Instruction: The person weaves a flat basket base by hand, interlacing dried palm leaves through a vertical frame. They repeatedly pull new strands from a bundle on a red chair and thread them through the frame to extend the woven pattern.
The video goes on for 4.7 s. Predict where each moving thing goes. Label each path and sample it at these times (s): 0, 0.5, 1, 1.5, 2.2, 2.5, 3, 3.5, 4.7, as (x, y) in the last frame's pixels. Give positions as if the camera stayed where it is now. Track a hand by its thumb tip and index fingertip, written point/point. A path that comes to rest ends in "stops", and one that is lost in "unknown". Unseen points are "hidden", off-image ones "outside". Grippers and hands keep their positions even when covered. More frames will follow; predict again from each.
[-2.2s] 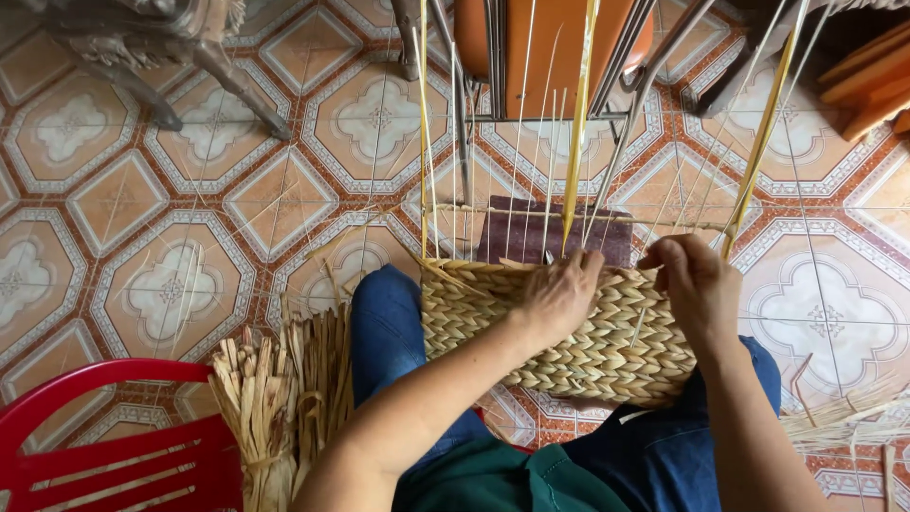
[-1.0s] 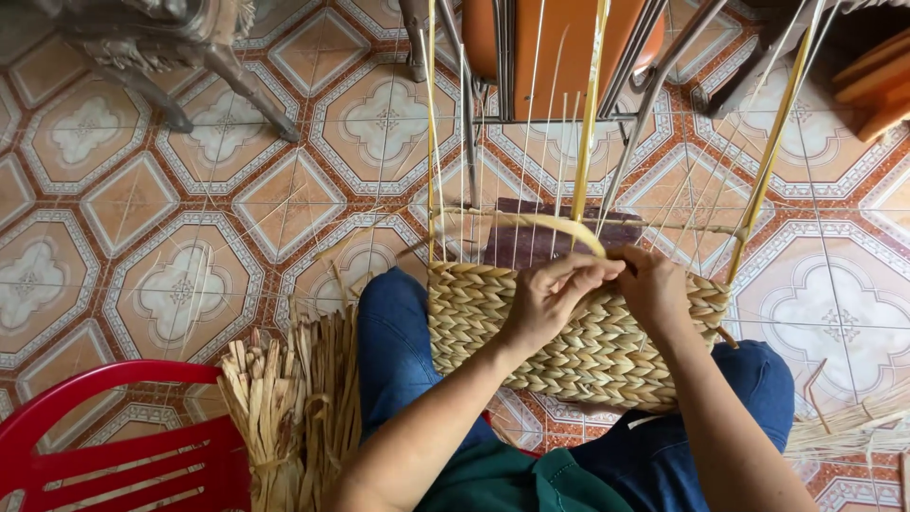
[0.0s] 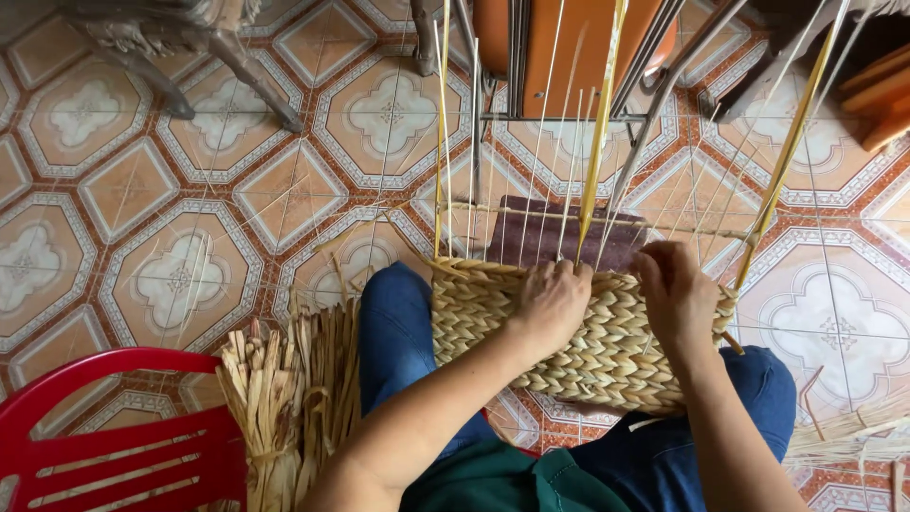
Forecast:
dried palm leaf strand: (476, 269) (490, 279) (622, 237) (485, 269) (481, 261) (536, 215) (544, 108) (638, 143) (484, 283)
left hand: (581, 298)/(572, 272) (566, 287)/(581, 277) (597, 273)/(592, 263) (584, 277)/(590, 264) (563, 273)/(568, 268) (582, 269)/(563, 259) (574, 264)/(571, 266) (582, 239)/(577, 234) (419, 271)/(445, 286)
right hand: (631, 259)/(642, 248) (601, 294)/(600, 262) (612, 272)/(618, 263) (607, 270)/(607, 274) (613, 262)/(610, 250) (585, 266)/(591, 255) (594, 252)/(597, 250) (586, 257)/(591, 257) (647, 278)/(638, 268)

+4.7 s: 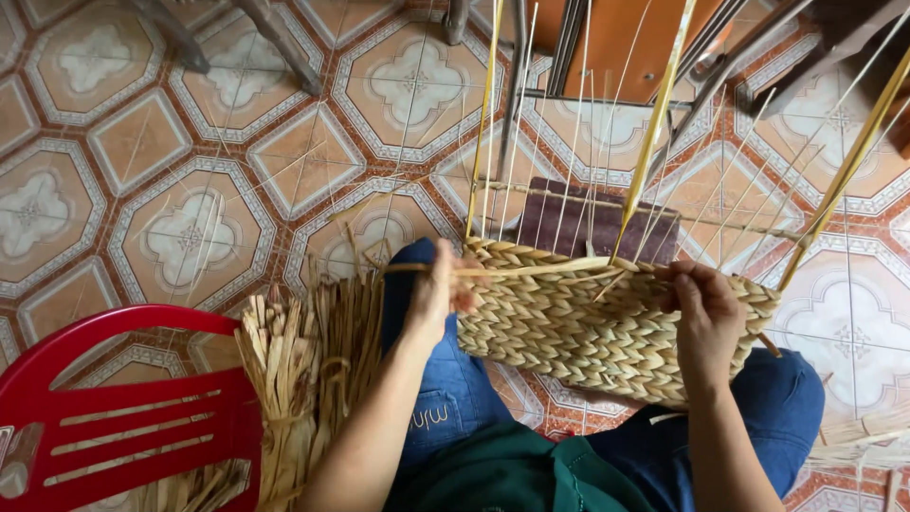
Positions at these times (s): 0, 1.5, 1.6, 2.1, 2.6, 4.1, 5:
dried palm leaf strand: (512, 270) (589, 282) (588, 281) (517, 327) (517, 321) (546, 321) (449, 251)
long dried palm leaf strand: hidden hidden hidden hidden (360, 400) (408, 296) (400, 289)
left hand: (446, 252)/(471, 270) (581, 266)/(572, 262) (579, 264)/(570, 263) (436, 321)/(439, 319) (344, 287)/(349, 295) (591, 266)/(589, 255) (569, 245)/(552, 239)
right hand: (681, 278)/(672, 268) (604, 266)/(608, 255) (611, 257)/(619, 253) (611, 251)/(625, 253) (612, 250)/(616, 251) (614, 289)/(620, 285) (572, 257)/(578, 254)

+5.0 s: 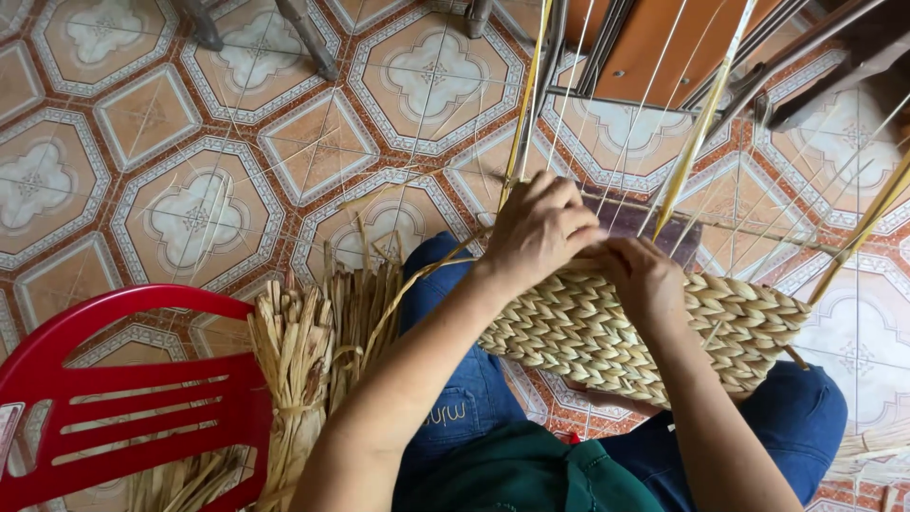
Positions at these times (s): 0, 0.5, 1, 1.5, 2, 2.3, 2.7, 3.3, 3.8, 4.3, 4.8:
dried palm leaf strand: (476, 238) (582, 131) (483, 230) (505, 226) (496, 231) (489, 227) (479, 230) (566, 256) (549, 256) (572, 258) (533, 249)
long dried palm leaf strand: (424, 273) (424, 273) (433, 268) (440, 253) (439, 262) (453, 248) (473, 182) (521, 202) (398, 209) (461, 182) (552, 213)
left hand: (605, 238)/(586, 231) (617, 222)/(623, 233) (588, 254)/(578, 243) (583, 244)/(584, 234) (583, 266)/(577, 251) (580, 238)/(588, 226) (588, 246)/(576, 243) (556, 202)/(564, 211) (490, 204)/(485, 155) (554, 256)/(542, 236) (584, 244)/(558, 234)
right hand: (601, 251)/(607, 249) (622, 244)/(622, 236) (620, 239)/(623, 237) (617, 245)/(611, 232) (615, 242)/(605, 227) (612, 244)/(608, 226) (591, 245)/(597, 237) (602, 239)/(601, 233) (596, 239)/(595, 234) (599, 235)/(604, 232) (580, 241)/(579, 232)

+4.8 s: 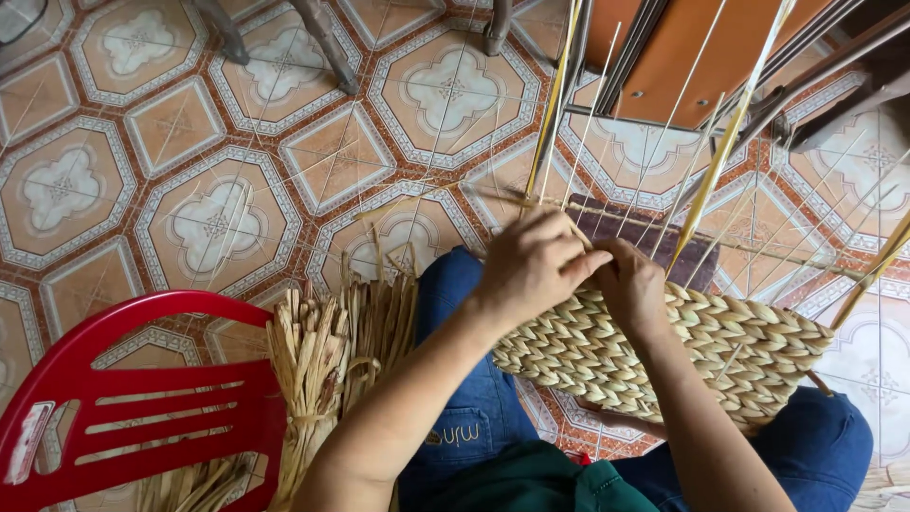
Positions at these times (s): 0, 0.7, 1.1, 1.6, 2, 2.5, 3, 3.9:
dried palm leaf strand: (548, 262) (494, 247) hidden hidden hidden (542, 267) hidden hidden
long dried palm leaf strand: (569, 228) (494, 260) (548, 256) (546, 197) (504, 191) (542, 254) (553, 258) (575, 224)
left hand: (601, 259)/(575, 249) (586, 286)/(584, 245) (547, 264)/(543, 254) (586, 225)/(584, 229) (566, 221)/(576, 200) (523, 255)/(512, 248) (517, 260)/(526, 251) (579, 249)/(567, 249)
right hand: (595, 256)/(594, 247) (595, 258)/(590, 253) (570, 268)/(575, 251) (594, 252)/(600, 247) (575, 247)/(576, 251) (580, 246)/(586, 243) (596, 239)/(595, 238) (575, 245)/(574, 238)

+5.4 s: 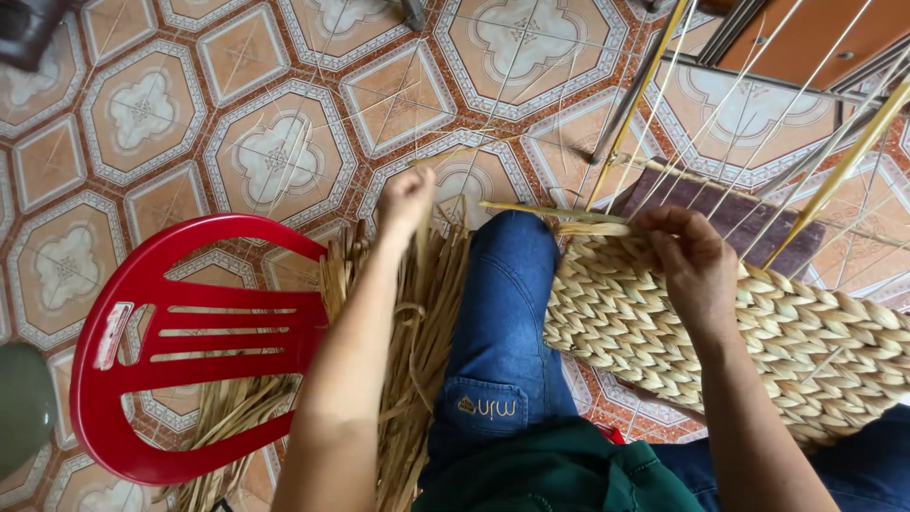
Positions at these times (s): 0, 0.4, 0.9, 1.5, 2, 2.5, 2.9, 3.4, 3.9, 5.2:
long dried palm leaf strand: (555, 212) (552, 218) (508, 211) (520, 189) (600, 239) (587, 194) (505, 193) (502, 195) (499, 197) (532, 261)
yellowish dried palm leaf strand: (422, 249) (431, 244) (445, 236) (447, 207) (458, 214) (547, 219) (574, 166) (429, 149) (437, 231) (575, 130)
left hand: (428, 179)/(428, 190) (432, 42)/(444, 40) (609, 232)/(606, 226) (611, 234)/(608, 230) (579, 242)/(583, 213) (578, 193)/(562, 182) (612, 190)/(612, 196) (595, 187)/(602, 144) (572, 252)/(570, 213) (581, 193)/(597, 195)
right hand: (655, 234)/(648, 217) (635, 222)/(643, 205) (640, 257)/(645, 257) (629, 249)/(635, 245) (638, 217)/(647, 221) (603, 223)/(608, 218) (617, 217)/(626, 209) (604, 221)/(603, 217) (629, 207)/(631, 205) (593, 234)/(594, 202)

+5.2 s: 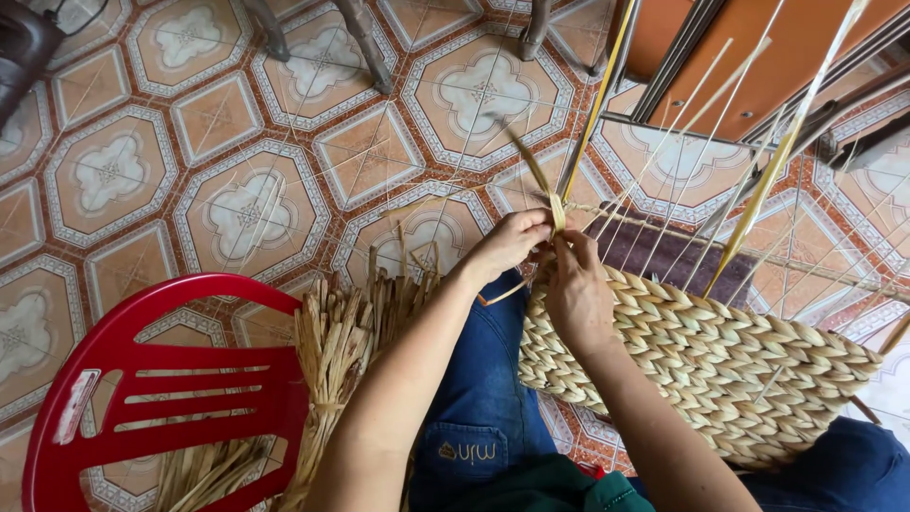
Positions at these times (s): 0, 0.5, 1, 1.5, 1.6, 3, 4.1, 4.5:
woven basket panel on frame: (688, 361) (684, 358) (681, 356) (690, 361) (688, 357) (701, 354) stops
yellowish dried palm leaf strand: (537, 171) (589, 228) (642, 227) (466, 240) (454, 229) (529, 207) (513, 242) (517, 238)
left hand: (548, 226)/(563, 228) (514, 216)/(522, 218) (502, 213)/(489, 213) (465, 244)/(482, 271) (537, 313)/(530, 294) (538, 244)/(545, 242) (549, 238)/(556, 250) (550, 242)/(552, 243)
right hand: (560, 263)/(558, 235) (571, 271)/(569, 256) (601, 273)/(586, 267) (539, 225)/(536, 216) (533, 231)/(546, 235) (585, 233)/(580, 227) (574, 240)/(588, 228) (570, 244)/(580, 236)

